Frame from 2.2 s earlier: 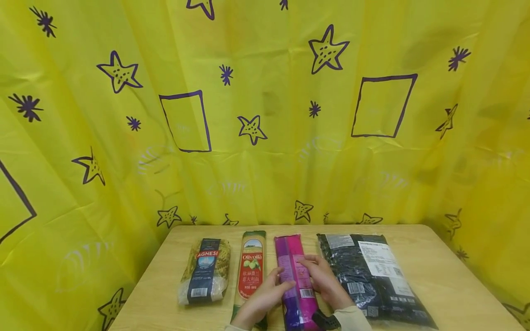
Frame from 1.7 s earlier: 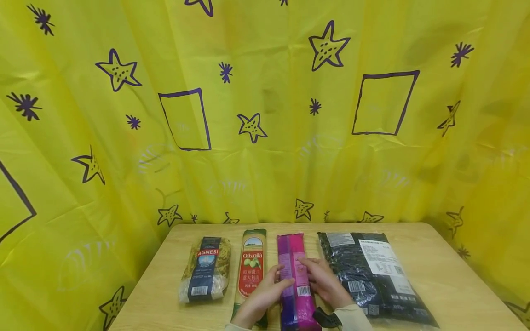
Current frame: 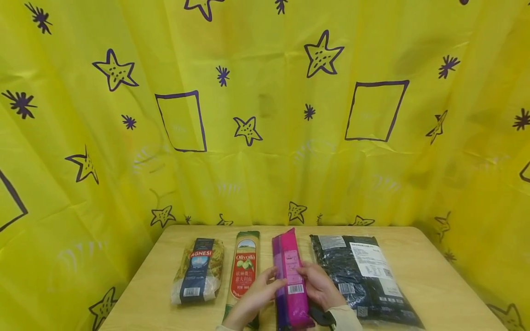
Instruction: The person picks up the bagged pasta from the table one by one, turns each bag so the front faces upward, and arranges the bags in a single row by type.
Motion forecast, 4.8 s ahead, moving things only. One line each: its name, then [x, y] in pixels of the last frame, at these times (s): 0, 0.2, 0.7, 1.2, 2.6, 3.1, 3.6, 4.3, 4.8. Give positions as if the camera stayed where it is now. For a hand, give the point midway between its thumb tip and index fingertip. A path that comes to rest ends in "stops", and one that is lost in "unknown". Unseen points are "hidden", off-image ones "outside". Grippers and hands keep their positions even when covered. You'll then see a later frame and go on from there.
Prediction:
pink and purple spaghetti bag: [290, 277] [290, 276] [295, 275] [295, 274] [278, 276] stops
left hand: [287, 274] [290, 275] [296, 277] [299, 277] [289, 280] stops
right hand: [298, 266] [299, 265] [303, 260] [302, 255] [291, 257] [298, 254] [299, 257] [294, 261] [294, 261]

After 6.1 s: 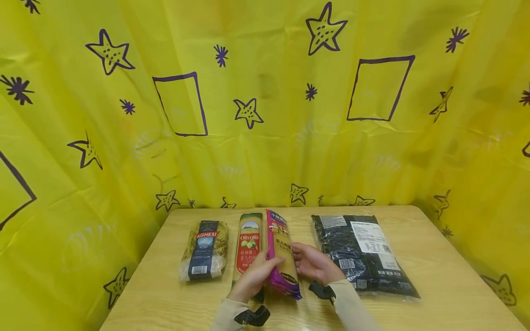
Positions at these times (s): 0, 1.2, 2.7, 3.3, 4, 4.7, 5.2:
left hand: [286, 254] [285, 254] [289, 253] [289, 254] [285, 251] [284, 244] [295, 239]
right hand: [289, 247] [295, 237] [296, 232] [293, 237] [296, 237] [312, 226] [349, 217]

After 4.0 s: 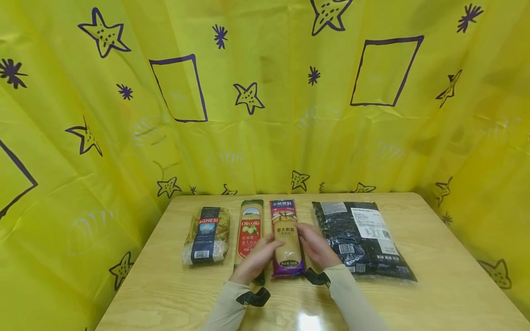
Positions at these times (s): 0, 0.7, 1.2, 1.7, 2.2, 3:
left hand: [286, 238] [285, 231] [295, 226] [308, 223] [316, 229] [330, 242]
right hand: [296, 224] [312, 214] [349, 205] [387, 204] [402, 219] [400, 233]

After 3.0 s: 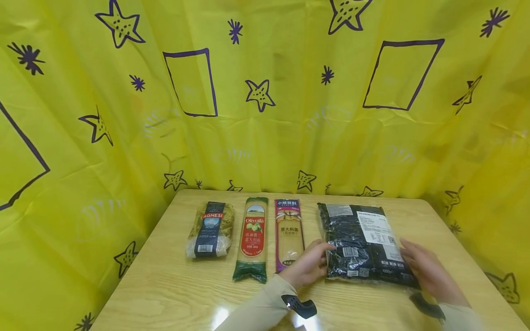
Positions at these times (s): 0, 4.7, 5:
large black pasta bag: [365, 242] [399, 245] [390, 241]
left hand: [334, 245] [370, 255] [366, 253]
right hand: [407, 241] [421, 232] [411, 233]

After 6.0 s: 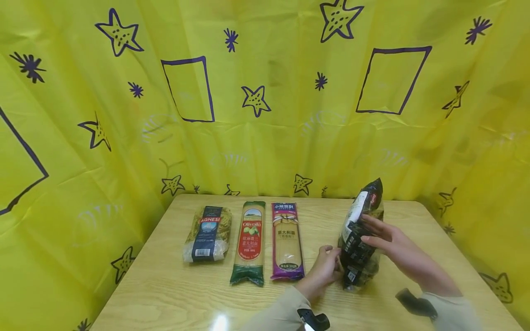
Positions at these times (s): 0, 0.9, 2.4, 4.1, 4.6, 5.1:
large black pasta bag: [363, 236] [345, 233] [337, 233] [336, 243] stops
left hand: [342, 247] [336, 222] [326, 231] [324, 240] stops
right hand: [366, 226] [349, 233] [372, 242] unknown

